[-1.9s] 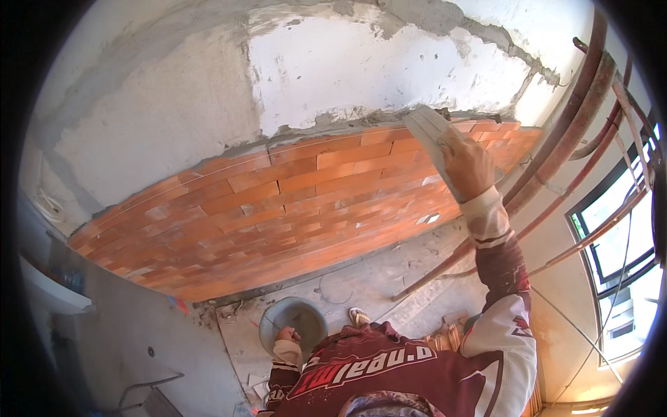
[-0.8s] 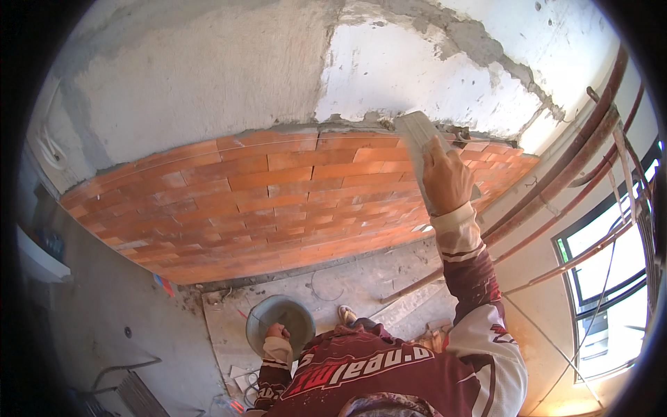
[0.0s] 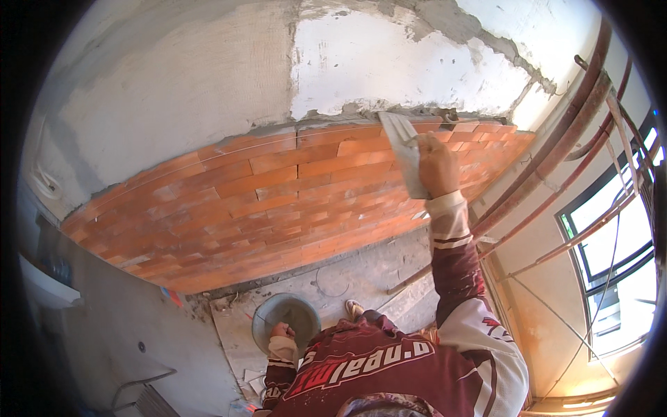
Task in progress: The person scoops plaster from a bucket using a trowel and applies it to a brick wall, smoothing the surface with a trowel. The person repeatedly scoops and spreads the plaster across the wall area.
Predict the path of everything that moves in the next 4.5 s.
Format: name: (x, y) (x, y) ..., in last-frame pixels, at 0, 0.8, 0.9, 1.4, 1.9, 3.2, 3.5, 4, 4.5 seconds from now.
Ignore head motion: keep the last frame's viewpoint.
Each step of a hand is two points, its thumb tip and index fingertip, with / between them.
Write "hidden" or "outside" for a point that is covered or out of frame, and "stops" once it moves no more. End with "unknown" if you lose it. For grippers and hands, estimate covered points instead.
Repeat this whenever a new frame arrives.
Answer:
flat plastering trowel: (407, 153) (368, 162) (360, 162) (394, 155) (403, 152) (458, 146) (466, 144) (458, 155) (355, 289)
grey-blue plaster bucket: (286, 325) (288, 327) (287, 327) (288, 327) (289, 327) (303, 318) (303, 318) (307, 318) (317, 306)
left hand: (284, 323)/(284, 326) (284, 324)/(285, 328) (282, 326)/(283, 330) (285, 328)/(283, 330) (281, 327)/(285, 330) (296, 322)/(296, 325) (296, 319)/(297, 322) (304, 323)/(303, 324) (310, 310)/(308, 314)
right hand: (424, 140)/(425, 137) (394, 153)/(398, 142) (391, 153)/(392, 142) (427, 146)/(424, 138) (435, 145)/(431, 137) (478, 139)/(474, 135) (480, 140)/(478, 135) (482, 161)/(480, 156) (357, 287)/(353, 282)

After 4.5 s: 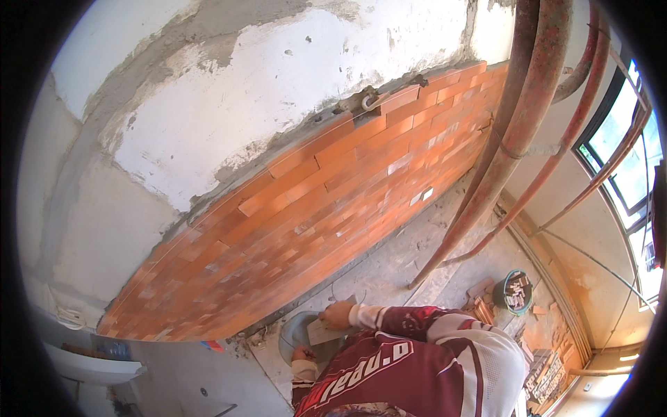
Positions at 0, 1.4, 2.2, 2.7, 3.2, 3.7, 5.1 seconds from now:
flat plastering trowel: (329, 326) (336, 321) (326, 318) (245, 300) (145, 305) (115, 296) (106, 254)
grey-blue plaster bucket: (311, 340) (313, 332) (308, 341) (262, 348) (225, 357) (221, 362) (216, 366)
left hand: (305, 345)/(304, 349) (327, 339)/(323, 340) (309, 349)/(312, 351) (253, 353)/(258, 354) (224, 351)/(228, 354) (217, 356)/(221, 360) (210, 361)/(212, 365)
right hand: (329, 325)/(328, 319) (343, 324)/(334, 316) (342, 315)/(333, 307) (272, 296)/(263, 280) (135, 304)/(136, 284) (94, 284)/(102, 269) (88, 241)/(90, 230)

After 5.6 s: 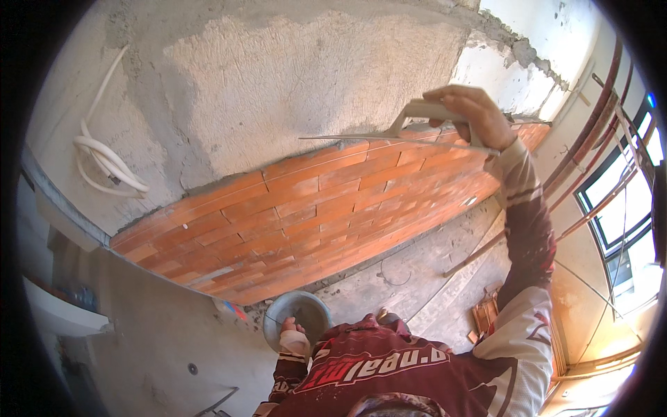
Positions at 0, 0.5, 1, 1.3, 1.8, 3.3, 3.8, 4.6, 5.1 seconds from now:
flat plastering trowel: (404, 133) (439, 152) (389, 295) (378, 303) (378, 314) (413, 224) (429, 150) (397, 105) (356, 97)
grey-blue plaster bucket: (297, 323) (309, 324) (333, 323) (350, 319) (357, 319) (289, 342) (279, 342) (271, 351) (272, 348)
left hand: (290, 319)/(291, 321) (303, 321)/(304, 324) (335, 324)/(335, 329) (359, 324)/(356, 331) (361, 325)/(360, 332) (275, 336)/(280, 346) (266, 336)/(271, 345) (255, 345)/(264, 355) (258, 344)/(265, 353)
right hand: (446, 101)/(427, 99) (478, 138)/(466, 133) (400, 284)/(389, 276) (373, 314)/(370, 309) (378, 319)/(372, 312) (453, 229)/(455, 209) (445, 121)/(441, 113) (387, 64)/(396, 67) (345, 54)/(354, 50)

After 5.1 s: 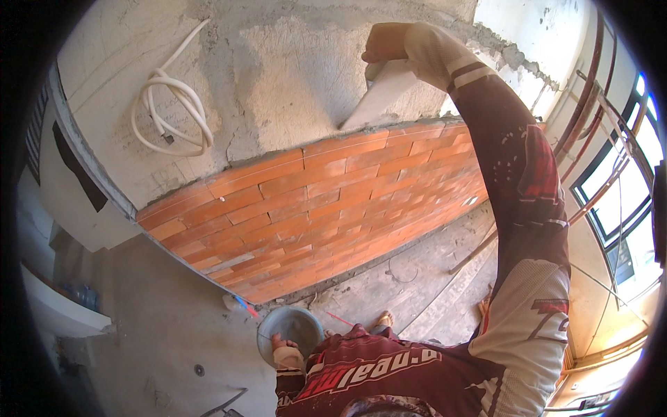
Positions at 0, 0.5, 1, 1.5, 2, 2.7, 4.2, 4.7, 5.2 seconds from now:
flat plastering trowel: (381, 92) (373, 93) (411, 108) (390, 162) (401, 154) (435, 139) (464, 147) (426, 154) (386, 163)
grey-blue plaster bucket: (291, 337) (289, 340) (288, 340) (294, 336) (314, 333) (326, 332) (310, 327) (301, 320) (295, 325)
left hand: (276, 333)/(283, 342) (276, 334)/(282, 343) (269, 337)/(283, 345) (283, 331)/(291, 341) (300, 331)/(310, 340) (309, 330)/(318, 337) (296, 325)/(307, 331) (295, 315)/(298, 324) (286, 318)/(291, 329)
right hand: (374, 58)/(379, 55) (363, 58)/(372, 56) (426, 87)/(417, 80) (428, 137)/(417, 131) (431, 136)/(423, 131) (460, 120)/(450, 120) (476, 136)/(475, 130) (422, 145)/(426, 133) (378, 160)/(386, 143)

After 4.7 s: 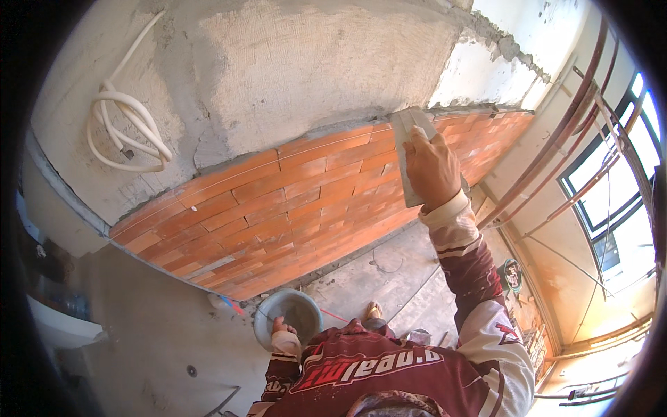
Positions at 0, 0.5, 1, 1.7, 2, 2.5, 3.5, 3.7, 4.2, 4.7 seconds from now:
flat plastering trowel: (416, 154) (372, 169) (341, 181) (326, 186) (332, 185) (355, 191) (356, 176) (364, 168) (438, 147) (442, 141)
grey-blue plaster bucket: (287, 321) (281, 326) (282, 327) (282, 330) (285, 329) (286, 327) (306, 326) (306, 326) (304, 325) (308, 322)
left hand: (280, 316)/(283, 325) (271, 320)/(277, 330) (272, 321)/(282, 331) (274, 323)/(278, 331) (275, 322)/(280, 328) (276, 322)/(282, 329) (294, 324)/(311, 334) (293, 325)/(307, 336) (292, 323)/(301, 326) (297, 321)/(300, 327)
right hand: (412, 144)/(416, 131) (363, 165)/(372, 146) (321, 189)/(328, 162) (308, 219)/(306, 186) (327, 219)/(322, 187) (392, 188)/(388, 168) (393, 154)/(380, 146) (399, 147)/(387, 140) (474, 138)/(462, 133) (470, 142)/(462, 133)

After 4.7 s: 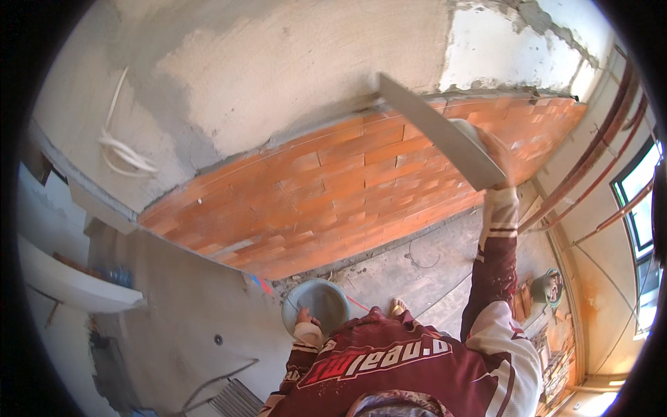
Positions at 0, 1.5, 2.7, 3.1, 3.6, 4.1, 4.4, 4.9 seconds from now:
flat plastering trowel: (443, 132) (349, 296) (410, 119) (396, 83) (393, 76) (398, 73) (401, 74) (438, 143)
left hand: (305, 308)/(307, 315) (325, 307)/(325, 311) (311, 303)/(313, 307) (305, 305)/(307, 309) stops
right hand: (478, 133)/(470, 123) (361, 302)/(354, 291) (424, 82)/(424, 82) (389, 48)/(394, 51) (397, 41)/(394, 38) (391, 31)/(396, 37) (405, 31)/(405, 37) (464, 119)/(461, 108)

